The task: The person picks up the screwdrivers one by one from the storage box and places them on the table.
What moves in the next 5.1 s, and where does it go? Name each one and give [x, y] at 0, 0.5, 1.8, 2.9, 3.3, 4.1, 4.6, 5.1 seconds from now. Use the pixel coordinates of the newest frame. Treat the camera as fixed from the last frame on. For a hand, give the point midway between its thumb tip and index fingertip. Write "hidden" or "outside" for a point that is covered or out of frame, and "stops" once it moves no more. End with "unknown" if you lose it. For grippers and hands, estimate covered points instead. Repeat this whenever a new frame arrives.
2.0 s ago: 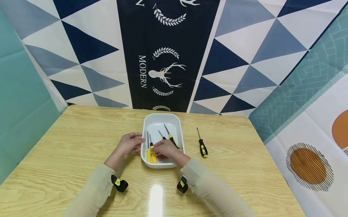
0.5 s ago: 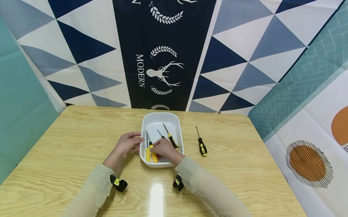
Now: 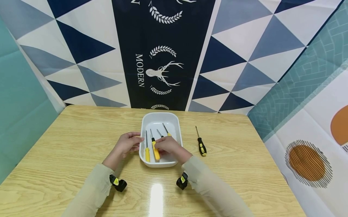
yellow screwdriver with black collar: [154, 145] [157, 141] [164, 136] [169, 133] [171, 133] [178, 131] [183, 130] [187, 130]
right hand: [160, 146] [163, 142] [170, 137] [175, 134] [177, 133] [185, 132] [189, 131] [193, 131]

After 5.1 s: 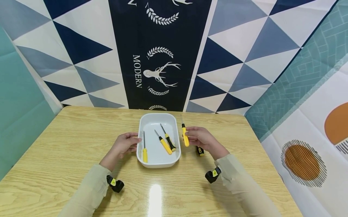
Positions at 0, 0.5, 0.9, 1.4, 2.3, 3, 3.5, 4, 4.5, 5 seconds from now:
yellow screwdriver with black collar: [184, 130] [190, 131] [195, 132] [202, 133] [209, 137] [208, 139] [206, 140] [206, 140] [205, 142] [202, 142]
right hand: [191, 132] [196, 132] [200, 133] [207, 134] [213, 138] [213, 140] [213, 141] [212, 142] stops

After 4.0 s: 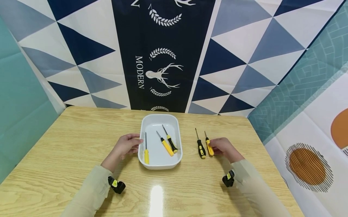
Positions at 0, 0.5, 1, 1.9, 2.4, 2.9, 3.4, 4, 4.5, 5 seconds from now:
right hand: [214, 144] [214, 144] [214, 145] [215, 136] [211, 133] [206, 131] [199, 132] [192, 131] [187, 132] [179, 133]

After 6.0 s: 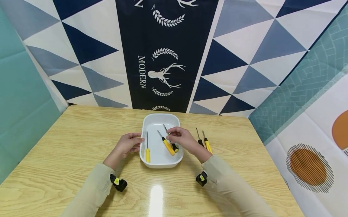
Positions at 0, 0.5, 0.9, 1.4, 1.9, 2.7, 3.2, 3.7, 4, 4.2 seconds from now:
right hand: [173, 135] [168, 138] [165, 139] [160, 142] [156, 145] [154, 148] stops

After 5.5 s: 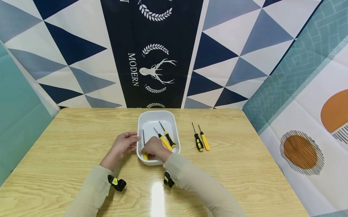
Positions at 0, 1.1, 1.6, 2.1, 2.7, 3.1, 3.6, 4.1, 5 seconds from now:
all-yellow handled screwdriver: [144, 146] [147, 144] [149, 141] [152, 139] [157, 134] [159, 133] [164, 131] [167, 129] [177, 125]
right hand: [149, 151] [152, 145] [155, 143] [158, 140] [162, 136] [165, 134] [169, 132] [173, 130] [183, 126]

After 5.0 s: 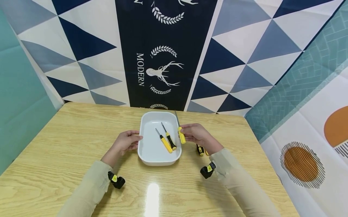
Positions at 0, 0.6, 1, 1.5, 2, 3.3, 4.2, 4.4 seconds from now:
all-yellow handled screwdriver: [180, 128] [187, 128] [191, 128] [197, 130] [200, 131] [209, 135] [212, 140] [212, 140]
right hand: [186, 129] [194, 129] [198, 130] [204, 131] [207, 132] [215, 136] [218, 140] [218, 141]

